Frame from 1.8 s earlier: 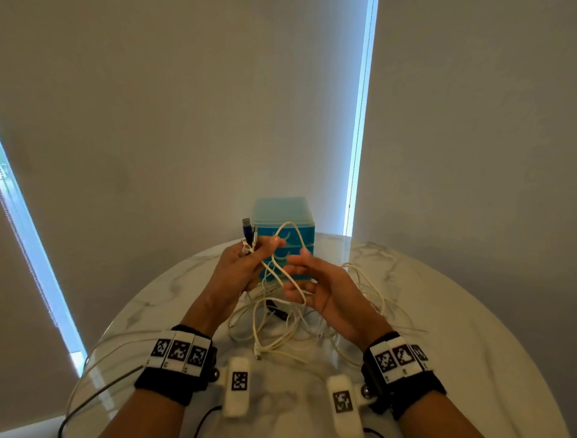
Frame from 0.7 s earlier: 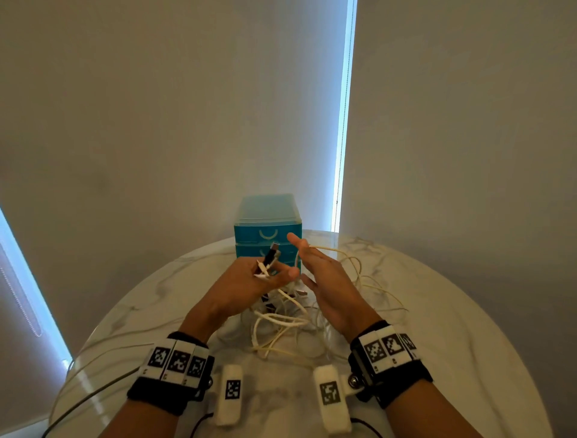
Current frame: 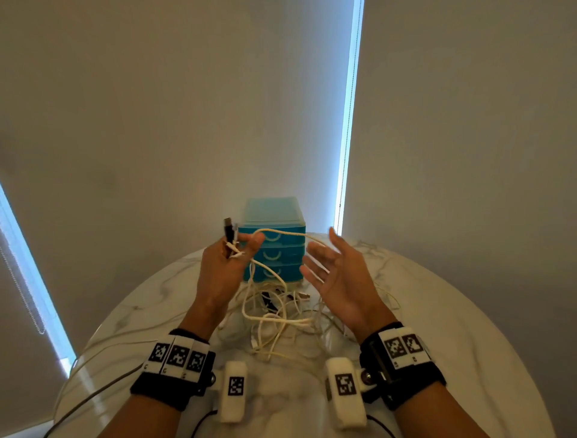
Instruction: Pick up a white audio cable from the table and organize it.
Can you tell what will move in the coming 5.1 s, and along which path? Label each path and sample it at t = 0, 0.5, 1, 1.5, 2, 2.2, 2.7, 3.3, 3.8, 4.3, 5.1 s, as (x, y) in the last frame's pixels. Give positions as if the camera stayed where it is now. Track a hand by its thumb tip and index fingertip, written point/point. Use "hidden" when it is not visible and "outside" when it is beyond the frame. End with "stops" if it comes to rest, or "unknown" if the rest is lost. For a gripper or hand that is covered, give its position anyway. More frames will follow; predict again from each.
bundle of black and white cables: (232, 239) (248, 249) (240, 243) (234, 238) (168, 224) (145, 213) (160, 216) (234, 228) (273, 238) (285, 249) (293, 269)
white audio cable: (270, 262) (284, 263) (306, 270) (274, 257) (298, 231) (311, 142) (235, 230) (256, 258) (285, 239) hidden hidden
left hand: (257, 234)/(254, 240) (273, 261)/(279, 244) (251, 252)/(260, 251) (255, 233)/(255, 254) (200, 206)/(193, 232) (175, 197)/(176, 223) (190, 205)/(190, 222) (244, 214)/(258, 231) (285, 239)/(292, 247) (293, 260)/(291, 277) (299, 277)/(300, 290)
right hand: (326, 232)/(309, 240) (318, 257)/(298, 250) (353, 234)/(339, 237) (277, 257)/(263, 270) (332, 193)/(321, 188) (317, 135)/(316, 118) (238, 208)/(224, 209) (257, 270)/(249, 265) (288, 237)/(273, 236) (294, 245)/(276, 237) (309, 246)/(294, 249)

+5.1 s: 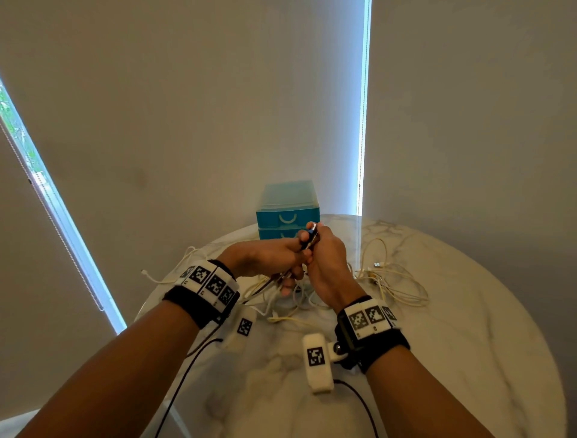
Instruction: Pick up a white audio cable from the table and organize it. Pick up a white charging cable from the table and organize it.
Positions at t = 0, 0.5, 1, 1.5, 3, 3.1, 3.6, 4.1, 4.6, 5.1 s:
bundle of black and white cables: (305, 247) (306, 255) (254, 233) (245, 214) (276, 243) (266, 243) (288, 225) (295, 221) (289, 230) (272, 236)
left hand: (310, 254)/(312, 266) (305, 254)/(286, 276) (249, 230)/(246, 240) (180, 248)/(165, 267) (237, 235)/(221, 272) (217, 231)/(197, 264) (286, 197)/(297, 225) (285, 211)/(291, 232) (279, 223)/(291, 242) (265, 232)/(281, 245)
right hand: (319, 226)/(306, 229) (352, 205)/(334, 223) (241, 248)/(272, 261) (315, 179)/(328, 192) (328, 210)/(325, 215) (326, 210)/(321, 217) (300, 207)/(283, 218) (313, 208)/(297, 208) (306, 230)/(308, 219) (322, 262)/(329, 261)

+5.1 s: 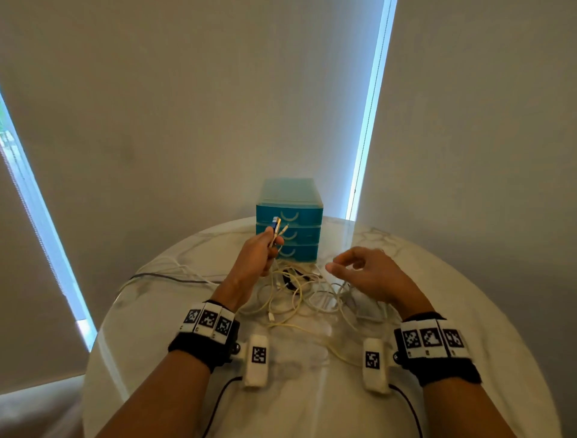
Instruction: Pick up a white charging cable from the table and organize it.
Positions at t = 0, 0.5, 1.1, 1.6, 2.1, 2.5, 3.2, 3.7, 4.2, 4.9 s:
bundle of black and white cables: (275, 232) (270, 226) (266, 223) (253, 224) (286, 236) (270, 227) (233, 220) (273, 224) (284, 232) (244, 222)
white charging cable with yellow plug: (362, 303) (337, 208) (305, 239) (326, 212) (322, 217) (300, 226) (286, 225) (330, 173) (332, 227) (304, 234)
left hand: (268, 227)/(283, 243) (279, 220)/(286, 240) (291, 223)/(291, 228) (275, 213)/(281, 217) (316, 246)/(316, 233) (299, 230)/(299, 230) (257, 204)/(258, 205) (302, 220)/(302, 209) (315, 239)/(314, 230) (272, 215)/(272, 219)
right hand: (327, 265)/(332, 265) (356, 212)/(347, 214) (307, 248)/(305, 250) (334, 236)/(333, 230) (326, 232)/(327, 228) (325, 243)/(331, 231) (322, 258)/(307, 260) (349, 219)/(345, 211) (359, 216)/(353, 209) (360, 252)/(353, 237)

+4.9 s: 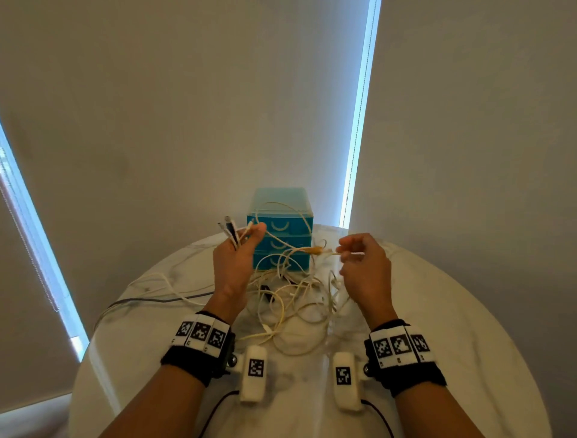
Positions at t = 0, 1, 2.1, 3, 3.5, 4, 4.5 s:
bundle of black and white cables: (233, 234) (221, 230) (253, 217) (288, 243) (299, 246) (297, 239) (304, 232)
white charging cable with yellow plug: (293, 244) (272, 235) (334, 232) (293, 240) hidden hidden hidden
left hand: (260, 226)/(261, 229) (252, 218)/(253, 224) (262, 219)/(277, 232) (284, 237)/(302, 248) (278, 219)/(308, 257) (273, 198)/(284, 259) (291, 238)/(297, 253)
right hand: (349, 261)/(341, 245) (294, 247)/(293, 239) (337, 231)/(329, 231) (286, 246)/(283, 240) (297, 248)/(284, 241) (305, 234)/(294, 231) (312, 229)/(293, 225)

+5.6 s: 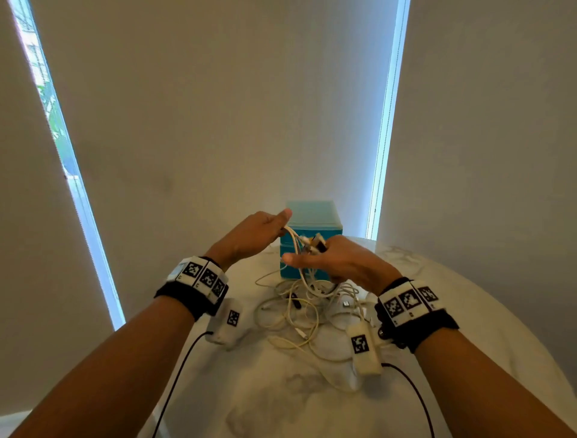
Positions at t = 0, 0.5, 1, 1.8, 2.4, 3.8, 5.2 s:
bundle of black and white cables: (302, 246) (319, 200) (337, 194) (326, 205) (309, 193) (297, 189) (288, 257)
left hand: (291, 210)/(284, 243) (253, 233)/(231, 252) (232, 209)/(226, 236) (190, 254)/(193, 262) (176, 212)/(182, 217) (162, 238)/(152, 226) (170, 248)/(175, 237)
right hand: (287, 256)/(305, 263) (382, 178)/(378, 192) (444, 174)/(425, 180) (441, 168)/(422, 176) (392, 167)/(378, 178) (318, 169)/(314, 189) (306, 208)/(311, 219)

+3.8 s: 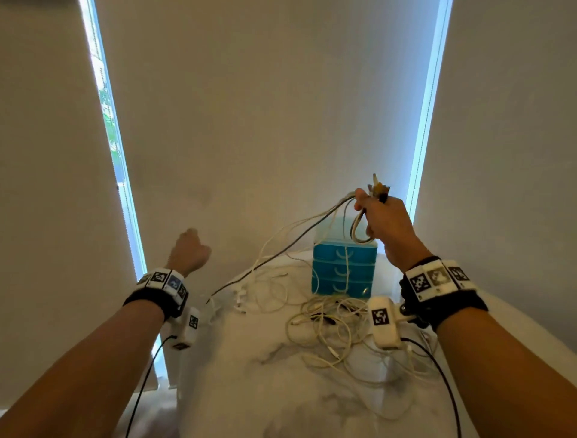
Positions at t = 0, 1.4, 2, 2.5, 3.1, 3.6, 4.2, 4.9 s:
bundle of black and white cables: (338, 208) (326, 274) (341, 278) (329, 283) (371, 278) (315, 255) (339, 323) (324, 269)
white charging cable: (361, 343) (361, 343) (361, 343) (361, 343) (361, 343) (377, 322) (413, 294) (414, 279)
left hand: (203, 248)/(194, 236) (209, 258)/(213, 248) (324, 270)/(307, 295) (285, 264)/(277, 261) (367, 245)/(379, 276) (341, 267)/(322, 271) (354, 345)/(335, 354) (332, 282)/(325, 286)
right hand: (360, 189)/(355, 208) (345, 225)/(351, 237) (386, 247)/(376, 262) (368, 262)/(347, 265) (368, 262)/(354, 266) (382, 297)/(378, 294) (436, 278)/(439, 266) (451, 277)/(457, 266)

